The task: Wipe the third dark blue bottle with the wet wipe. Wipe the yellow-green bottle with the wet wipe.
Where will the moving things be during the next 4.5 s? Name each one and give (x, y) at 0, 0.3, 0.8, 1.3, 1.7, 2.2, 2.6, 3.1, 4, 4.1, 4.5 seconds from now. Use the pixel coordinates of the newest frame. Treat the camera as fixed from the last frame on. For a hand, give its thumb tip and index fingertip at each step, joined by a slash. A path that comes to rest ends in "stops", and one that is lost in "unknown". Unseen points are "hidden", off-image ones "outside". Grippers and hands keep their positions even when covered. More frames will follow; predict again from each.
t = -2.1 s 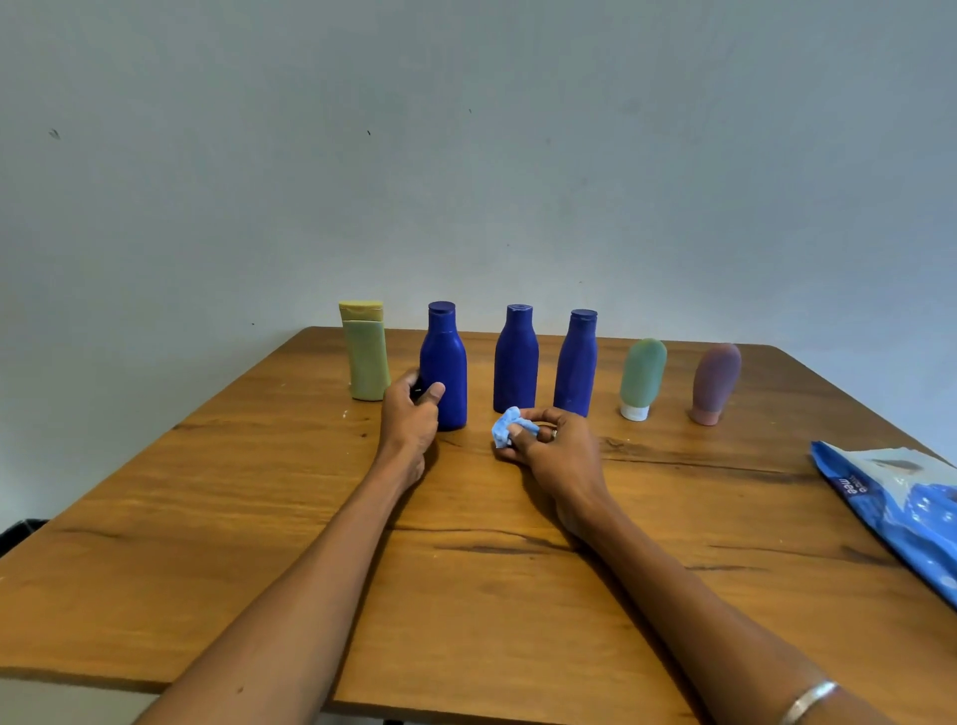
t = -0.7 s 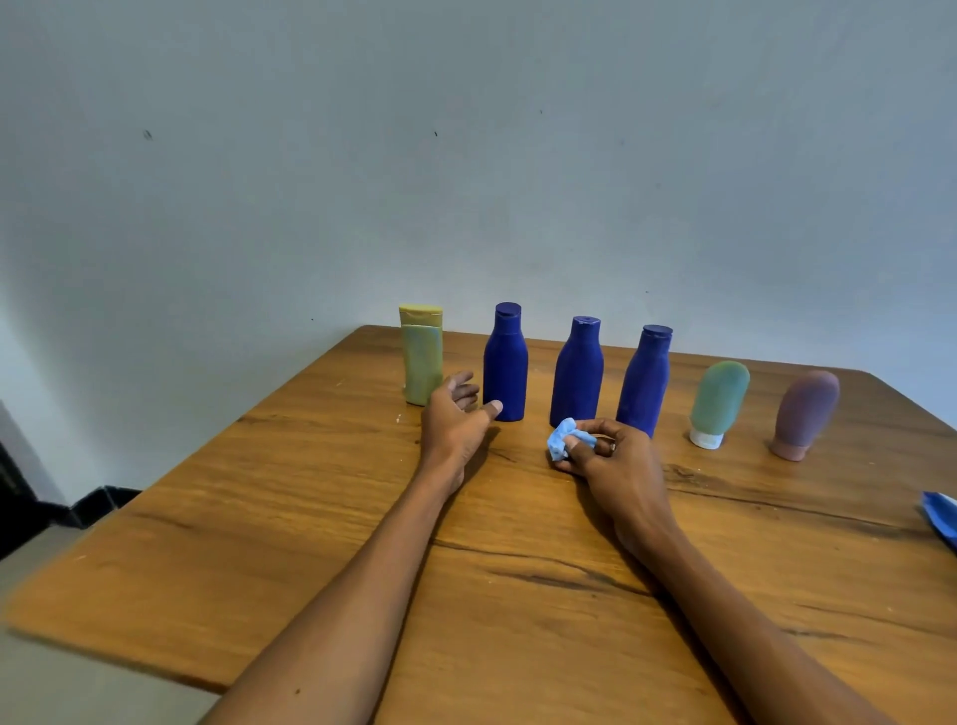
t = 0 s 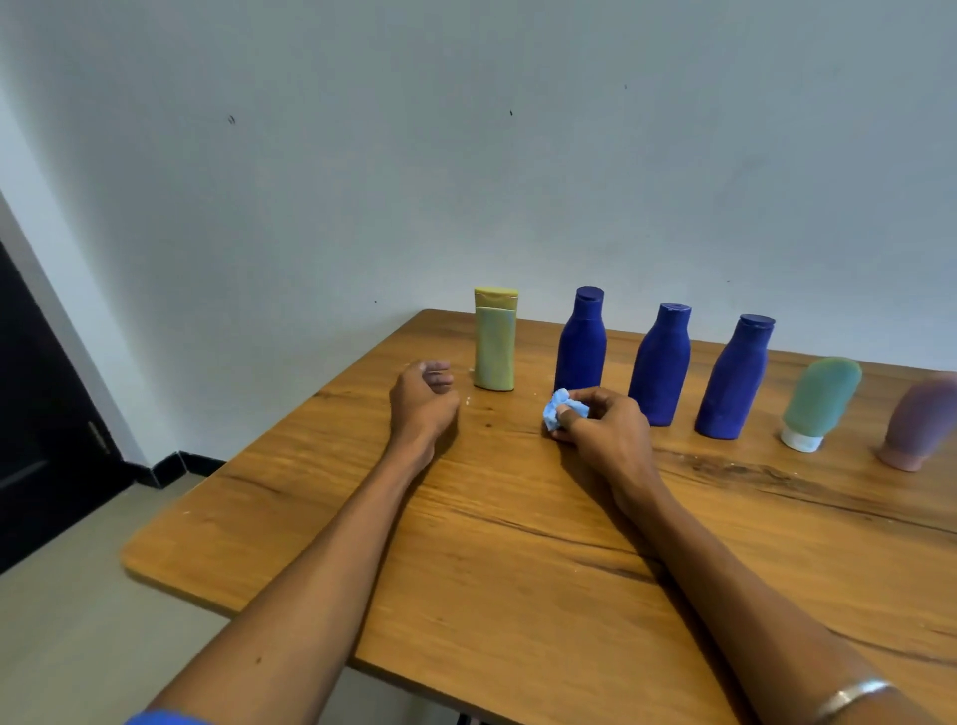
yellow-green bottle: (495, 339) (495, 339) (497, 339) (542, 380) (615, 419) (627, 426) (642, 444) (630, 439) (641, 445) (645, 446) (639, 440)
crumpled light blue wet wipe: (561, 408) (537, 401) (538, 405) (600, 446) (668, 492) (674, 473) (690, 451) (669, 475) (651, 441) (653, 394) (619, 452)
left hand: (453, 395)/(446, 364) (490, 397)/(465, 346) (496, 388)/(480, 356) (549, 440)/(532, 401) (615, 487)/(589, 436) (629, 486)/(599, 435) (631, 501)/(617, 449) (624, 497)/(606, 445) (634, 501)/(621, 450) (634, 500)/(617, 448) (628, 499)/(625, 451)
right hand: (562, 406)/(568, 389) (538, 394)/(546, 378) (541, 403)/(535, 375) (582, 465)/(600, 418) (648, 493)/(654, 463) (667, 485)/(676, 451) (670, 460)/(691, 423) (655, 483)/(664, 470) (660, 453)/(652, 421) (659, 395)/(657, 369) (650, 504)/(613, 452)

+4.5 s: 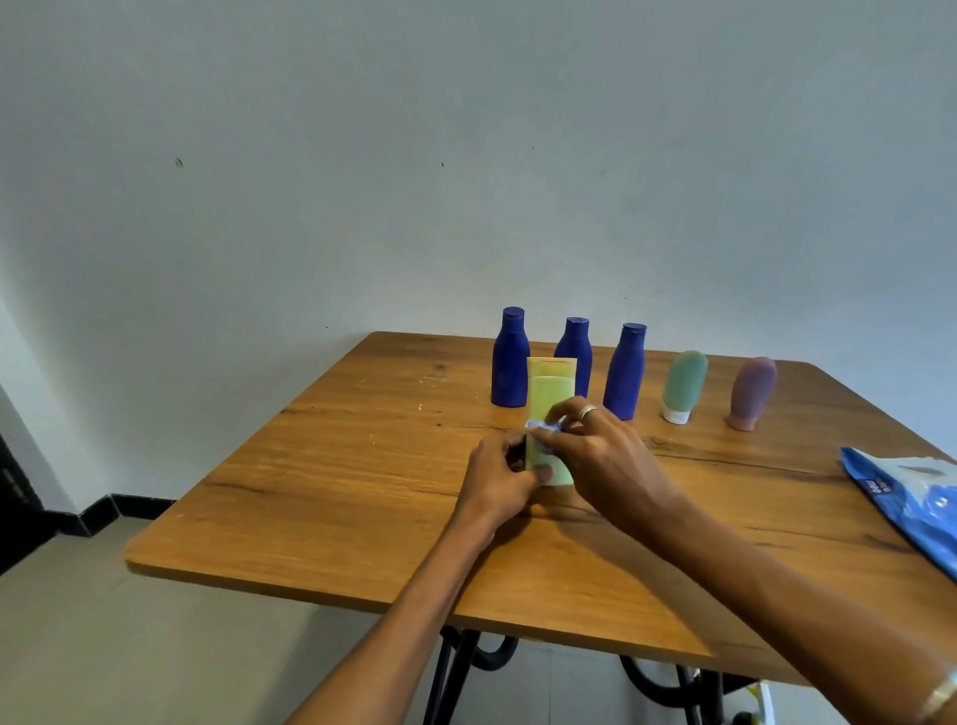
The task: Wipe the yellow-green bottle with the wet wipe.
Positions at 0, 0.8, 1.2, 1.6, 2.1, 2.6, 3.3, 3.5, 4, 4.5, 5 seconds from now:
yellow-green bottle: (550, 419) (552, 424) (546, 419) (550, 421) (543, 416) (527, 403) (539, 398) (556, 398) (535, 400) stops
crumpled light blue wet wipe: (538, 431) (541, 406) (557, 416) (561, 386) (556, 433) (564, 462) (561, 454) (549, 465) (530, 471) stops
left hand: (547, 466)/(544, 431) (548, 468)/(541, 436) (546, 465)/(531, 428) (549, 468)/(528, 428) (547, 464)/(524, 424) (538, 453)/(512, 419) (534, 436)/(555, 439) (533, 437)/(554, 444) (521, 442)/(538, 445) stops
right hand: (563, 468)/(533, 430) (556, 432)/(538, 392) (566, 432)/(554, 409) (574, 402)/(561, 377) (567, 441)/(558, 422) (559, 475)/(554, 451) (557, 468)/(552, 439) (547, 476)/(540, 445) (538, 476)/(529, 452) (540, 480)/(527, 451) (537, 496)/(527, 459)

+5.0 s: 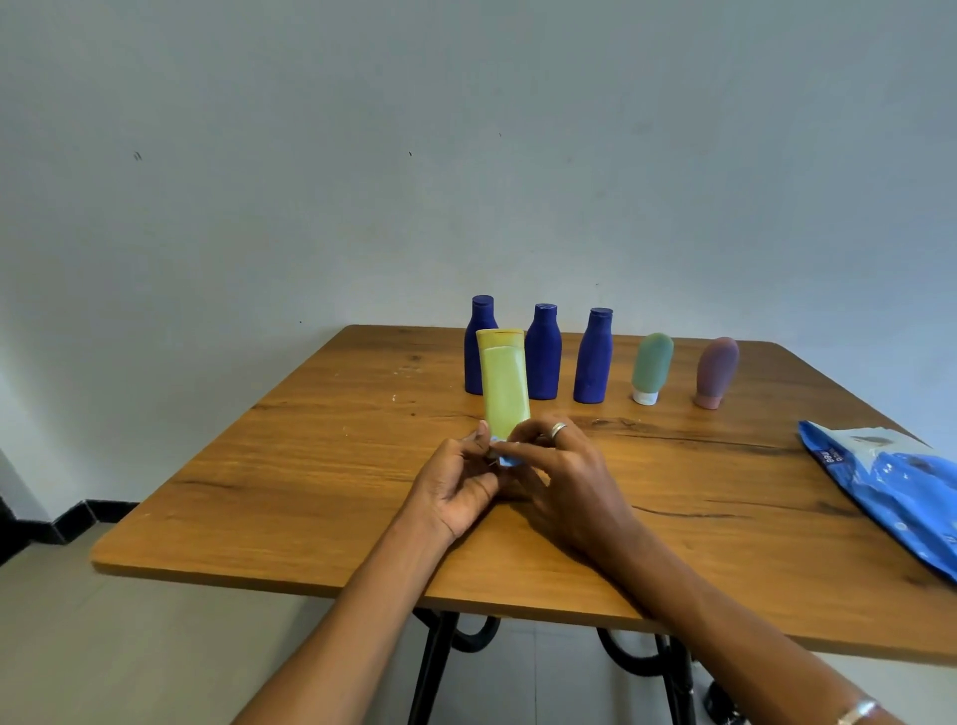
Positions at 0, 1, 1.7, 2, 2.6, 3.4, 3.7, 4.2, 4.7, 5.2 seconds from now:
yellow-green bottle: (505, 390) (517, 400) (518, 401) (512, 391) (516, 388) (496, 385) (492, 392) (508, 394) (513, 408) (511, 407)
crumpled light blue wet wipe: (502, 454) (513, 356) (506, 353) (498, 415) (510, 439) (539, 446) (538, 439) (538, 437) (530, 376) (532, 411)
left hand: (493, 430)/(515, 426) (513, 445)/(528, 425) (515, 442)/(530, 426) (509, 439)/(521, 419) (503, 425)/(521, 417) (508, 424)/(507, 419) (523, 426)/(489, 411) (516, 423)/(509, 412) (520, 440)/(516, 428) (520, 438)/(521, 420)
right hand: (507, 477)/(496, 442) (519, 354)/(501, 330) (502, 351)/(493, 335) (500, 417)/(487, 400) (511, 445)/(501, 414) (541, 454)/(534, 423) (537, 460)/(531, 433) (535, 465)/(524, 442) (530, 381)/(542, 358) (527, 415)/(539, 388)

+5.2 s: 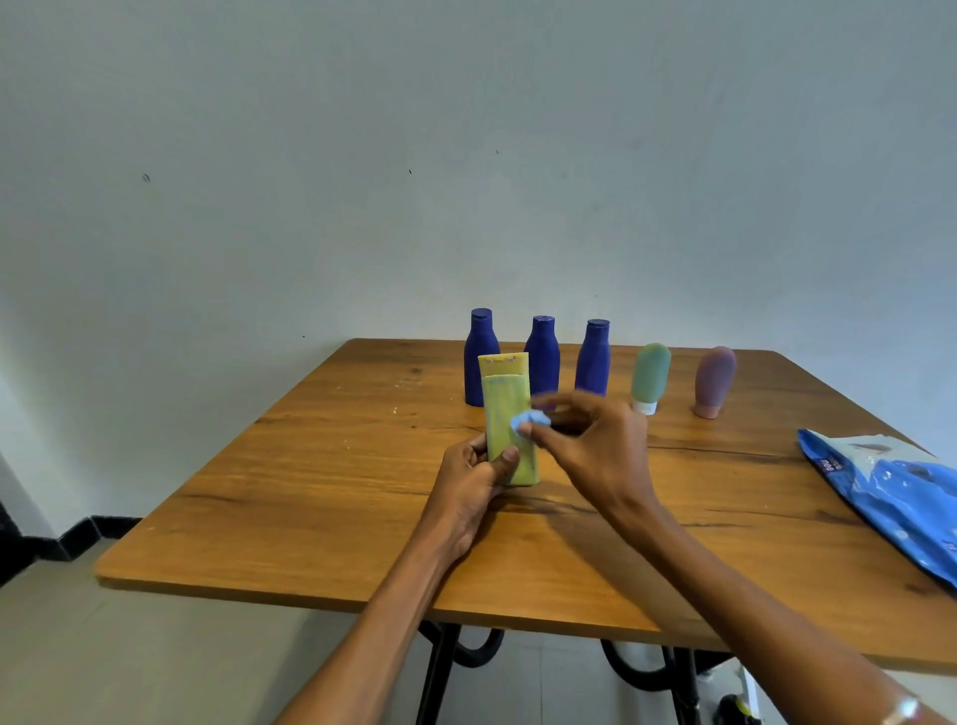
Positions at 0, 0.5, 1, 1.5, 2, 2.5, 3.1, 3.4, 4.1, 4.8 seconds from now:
yellow-green bottle: (508, 419) (506, 419) (510, 425) (513, 423) (509, 425) (502, 422) (515, 432) (513, 438) (521, 441) (521, 421)
crumpled light blue wet wipe: (528, 422) (524, 434) (514, 364) (480, 391) (511, 378) (535, 371) (543, 379) (519, 385) (557, 382) (498, 428)
left hand: (518, 449)/(518, 431) (516, 450)/(518, 433) (524, 453)/(509, 429) (525, 461)/(516, 429) (519, 455)/(508, 423) (510, 450)/(490, 418) (517, 464)/(504, 426) (518, 468)/(506, 436) (521, 473)/(508, 432) (522, 474)/(516, 435)
right hand: (524, 426)/(535, 399) (527, 436)/(531, 420) (524, 384)/(526, 356) (485, 417)/(486, 392) (513, 388)/(520, 370) (540, 372)/(544, 346) (540, 373)/(540, 352) (507, 385)/(508, 364) (550, 376)/(552, 360) (521, 478)/(497, 423)

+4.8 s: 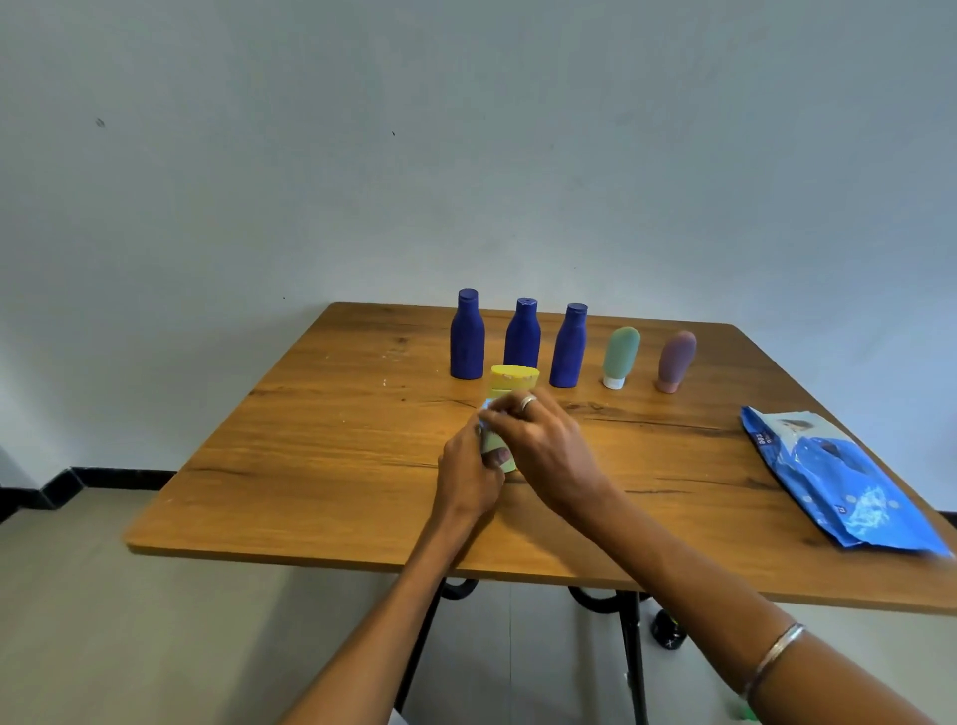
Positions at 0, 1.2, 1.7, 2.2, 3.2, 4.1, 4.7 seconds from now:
yellow-green bottle: (505, 404) (494, 414) (502, 416) (501, 420) (496, 414) (483, 412) (468, 411)
crumpled light blue wet wipe: (486, 413) (516, 382) (515, 378) (491, 392) (500, 435) (493, 424) (477, 457)
left hand: (506, 450)/(501, 416) (510, 446)/(489, 411) (513, 444)/(502, 413) (513, 447)/(506, 419) (508, 442)/(500, 407) (455, 405)/(490, 410) (445, 404)/(479, 412)
right hand: (505, 455)/(485, 409) (520, 395)/(522, 372) (517, 400)/(514, 376) (503, 418)/(497, 381) (516, 444)/(507, 427) (501, 435)/(500, 415) (490, 472)/(485, 450)

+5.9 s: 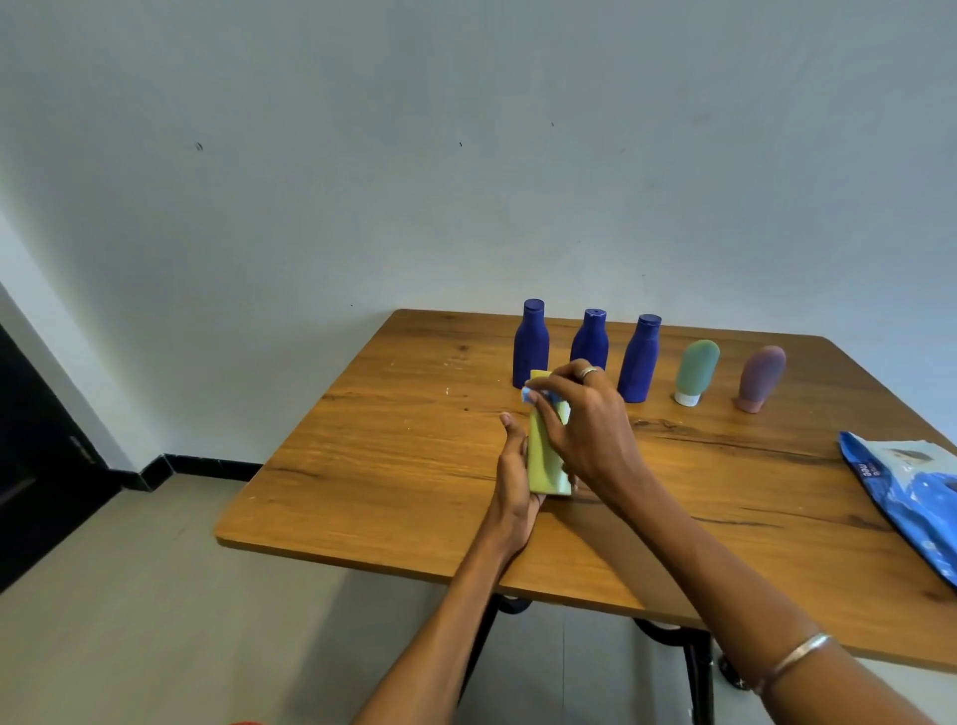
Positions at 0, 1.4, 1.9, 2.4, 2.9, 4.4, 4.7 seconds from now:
yellow-green bottle: (544, 435) (540, 423) (553, 418) (547, 416) (529, 416) (554, 430) (551, 431)
crumpled light blue wet wipe: (532, 393) (583, 475) (556, 496) (559, 492) (563, 486) (545, 422) (540, 412)
left hand: (512, 417)/(559, 423) (522, 413)/(564, 423) (537, 417)/(566, 411) (543, 423)/(557, 421) (573, 433)/(542, 418) (531, 424)/(561, 425) (526, 424)/(560, 425)
right hand: (533, 401)/(534, 382) (589, 471)/(589, 463) (559, 482)/(562, 485) (564, 480)/(567, 483) (568, 480)/(573, 474) (554, 441)/(550, 415) (550, 427)/(542, 404)

